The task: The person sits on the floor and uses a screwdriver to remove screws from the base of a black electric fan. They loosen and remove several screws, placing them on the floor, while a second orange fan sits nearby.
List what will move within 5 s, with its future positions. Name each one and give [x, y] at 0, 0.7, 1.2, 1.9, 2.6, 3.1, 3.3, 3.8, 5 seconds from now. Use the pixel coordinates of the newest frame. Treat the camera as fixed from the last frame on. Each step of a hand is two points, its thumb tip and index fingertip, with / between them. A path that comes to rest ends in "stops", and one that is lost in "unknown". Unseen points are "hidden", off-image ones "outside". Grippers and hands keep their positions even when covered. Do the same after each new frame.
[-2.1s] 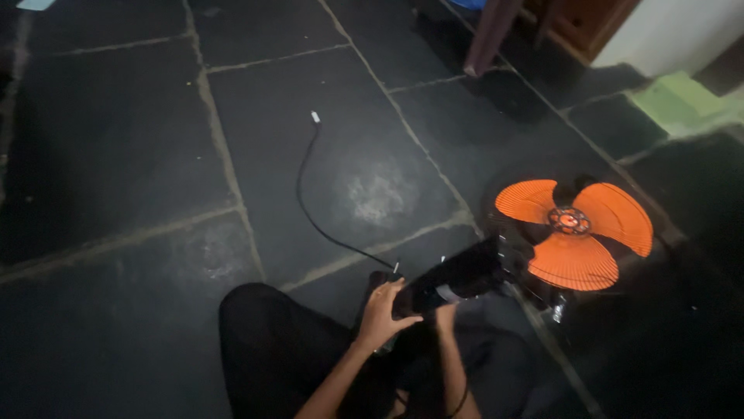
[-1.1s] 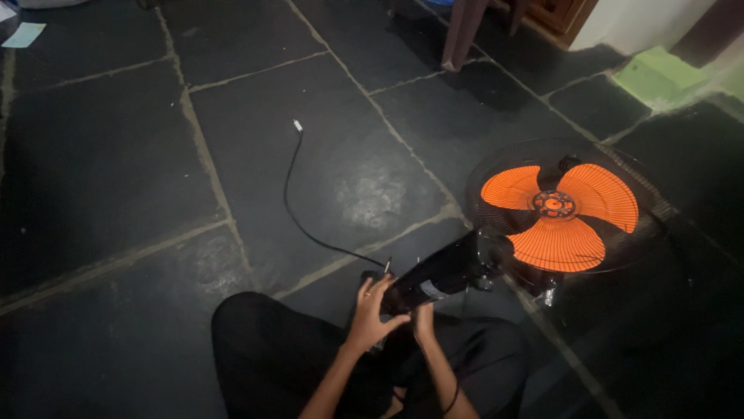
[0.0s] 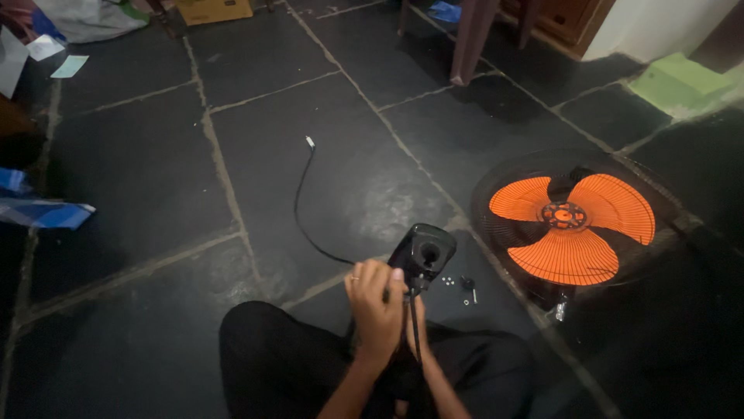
black fan column with motor housing and cord: [409, 268] [396, 267] [351, 316] [306, 287] [309, 290] [308, 281] [305, 282] [313, 292] [330, 306]
yellow-handled screwdriver: hidden hidden [418, 294] [405, 307] [400, 330] [401, 330] [402, 325] [423, 313] [460, 353]
left hand: [404, 272]/[396, 281] [405, 298]/[385, 244] [359, 325]/[356, 305] [317, 286]/[307, 300] [291, 275]/[277, 279] [288, 261]/[267, 267] [281, 259]/[266, 269] [286, 272]/[281, 277] [302, 287]/[303, 293]
right hand: [408, 290]/[397, 291] [401, 297]/[398, 290] [412, 290]/[409, 291] [385, 304]/[397, 309] [384, 304]/[387, 318] [387, 309]/[383, 321] [387, 307]/[385, 318] [401, 308]/[410, 322] [436, 349]/[453, 348]

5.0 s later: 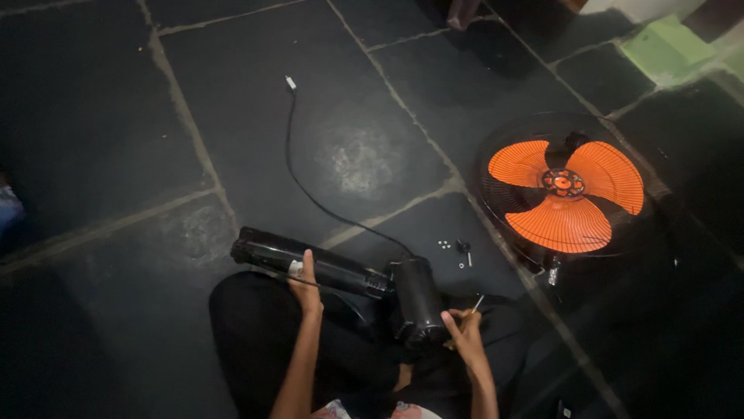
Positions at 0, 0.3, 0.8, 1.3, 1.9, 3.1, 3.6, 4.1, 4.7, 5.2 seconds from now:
black fan column with motor housing and cord: [337, 272] [336, 271] [337, 271] [345, 263] [350, 262] [361, 263] [368, 267] [364, 266] [367, 285] [357, 287]
yellow-handled screwdriver: [468, 318] [492, 314] [456, 317] [447, 303] [449, 298] [454, 275] [456, 283] [451, 283] [455, 300] [428, 296]
left hand: [307, 253]/[308, 259] [305, 253]/[307, 257] [314, 251]/[312, 261] [310, 264]/[304, 256] [342, 269]/[316, 258] [293, 259]/[277, 243] [319, 275]/[297, 246] [319, 277]/[282, 263] [314, 305]/[281, 278] [304, 298]/[269, 272]
right hand: [446, 315]/[460, 313] [468, 309]/[482, 314] [447, 319]/[459, 311] [445, 314]/[448, 297] [452, 302]/[450, 288] [458, 290]/[448, 272] [452, 295]/[451, 281] [454, 292]/[442, 277] [456, 310]/[450, 297] [433, 309]/[425, 293]

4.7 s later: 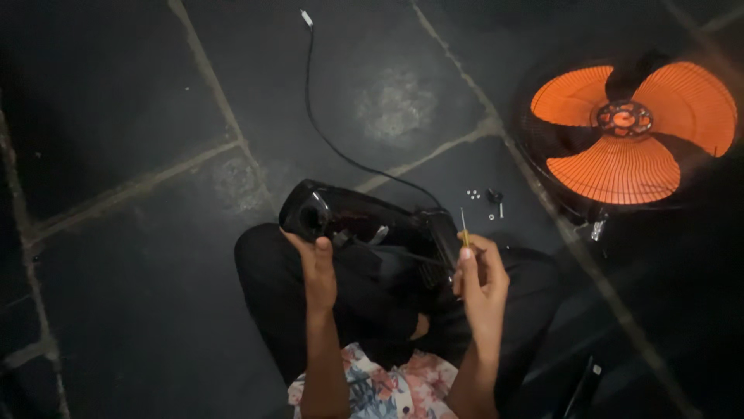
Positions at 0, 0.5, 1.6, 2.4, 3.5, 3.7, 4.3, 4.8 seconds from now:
black fan column with motor housing and cord: [374, 222] [364, 224] [367, 223] [367, 231] [342, 222] [339, 218] [336, 209] [307, 204]
yellow-handled screwdriver: [466, 240] [436, 235] [437, 235] [415, 228] [357, 234] [353, 233] [337, 229] [301, 205]
left hand: [319, 240]/[288, 214] [308, 233]/[275, 207] [335, 219]/[299, 185] [340, 211]/[300, 186] [306, 222]/[272, 198] [302, 223]/[270, 197] [253, 205]/[248, 182] [251, 205]/[244, 184]
right hand: [467, 250]/[461, 237] [441, 248]/[434, 231] [433, 250]/[433, 231] [416, 243]/[411, 228] [367, 246]/[361, 224] [360, 244]/[354, 222] [335, 235]/[335, 217] [298, 210]/[299, 194]

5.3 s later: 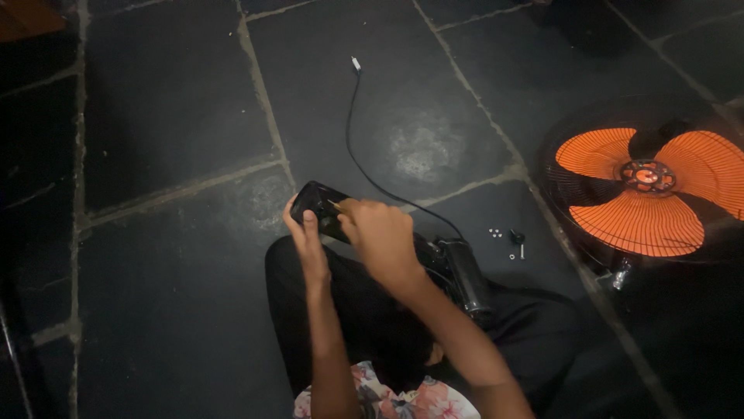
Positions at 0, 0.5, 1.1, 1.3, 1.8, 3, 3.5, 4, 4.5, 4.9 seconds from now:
black fan column with motor housing and cord: [341, 214] [351, 203] [351, 203] [352, 202] [341, 199] [386, 224] [386, 226] [384, 223] [384, 218] [368, 214]
left hand: [306, 212]/[298, 195] [308, 213]/[300, 196] [308, 212]/[298, 194] [309, 212]/[298, 195] [315, 209]/[305, 193] [315, 215]/[303, 195] [317, 217]/[304, 197] [316, 220]/[303, 199] [324, 219]/[307, 198] [324, 217]/[308, 198]
right hand: [340, 218]/[344, 206] [335, 219]/[345, 218] [349, 229]/[339, 205] [345, 228]/[340, 209] [355, 220]/[355, 213] [356, 227]/[351, 213] [353, 227]/[352, 219] [357, 225]/[352, 212] [360, 227]/[356, 211] [368, 240]/[354, 213]

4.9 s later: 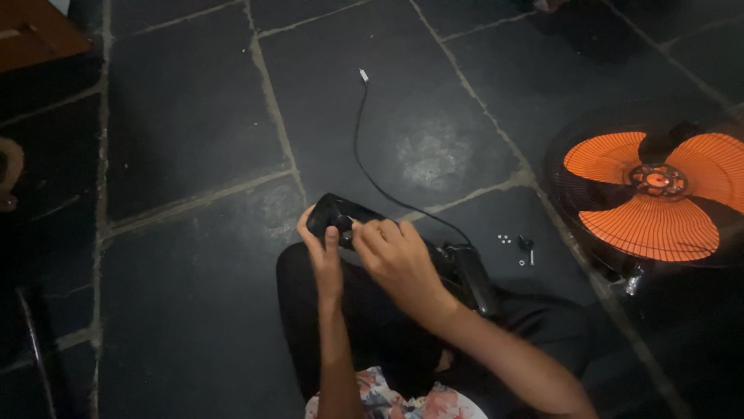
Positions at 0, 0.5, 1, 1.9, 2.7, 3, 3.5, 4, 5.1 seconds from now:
black fan column with motor housing and cord: [374, 221] [386, 223] [372, 220] [386, 243] [383, 249] [386, 250] [385, 251] [385, 242] [384, 235]
yellow-handled screwdriver: [355, 222] [358, 223] [361, 220] [474, 238] hidden hidden [601, 336] [362, 259] [352, 241]
left hand: [331, 225]/[316, 206] [335, 226]/[318, 205] [334, 223]/[316, 204] [308, 223]/[299, 208] [294, 233]/[291, 217] [296, 233]/[292, 217] [302, 232]/[295, 216] [303, 234]/[294, 217] [313, 233]/[302, 214]
right hand: [375, 247]/[360, 220] [374, 251]/[371, 235] [375, 239]/[376, 222] [463, 250]/[459, 232] [662, 388]/[647, 374] [663, 385]/[650, 362] [520, 280]/[524, 257] [360, 267]/[362, 246] [348, 246]/[349, 227]

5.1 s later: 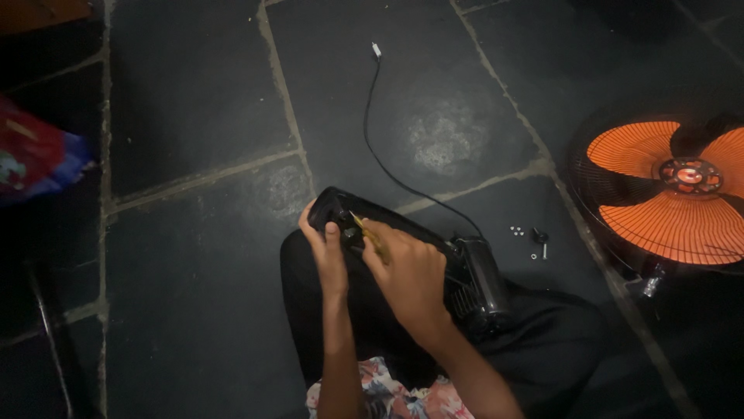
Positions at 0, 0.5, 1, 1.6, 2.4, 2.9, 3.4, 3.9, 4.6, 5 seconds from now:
black fan column with motor housing and cord: [402, 228] [402, 223] [401, 220] [404, 221] [404, 218] [406, 238] [402, 229] [396, 224] [387, 223] [388, 220]
yellow-handled screwdriver: [371, 236] [378, 233] [368, 220] [368, 221] [375, 228] [587, 251] [403, 246] [382, 230] stops
left hand: [328, 223]/[316, 202] [332, 225]/[319, 202] [339, 222]/[320, 201] [340, 221]/[323, 199] [347, 225]/[327, 200] [347, 223]/[327, 199] [344, 223]/[326, 201] [343, 224]/[324, 201] [346, 226]/[328, 200] [347, 224]/[331, 200]
right hand: [367, 241]/[369, 220] [373, 235]/[371, 215] [382, 239]/[374, 216] [373, 238]/[380, 229] [380, 245]/[379, 228] [592, 265]/[594, 241] [409, 252]/[410, 239] [386, 241]/[385, 224] [383, 240]/[393, 216] [389, 240]/[396, 227]

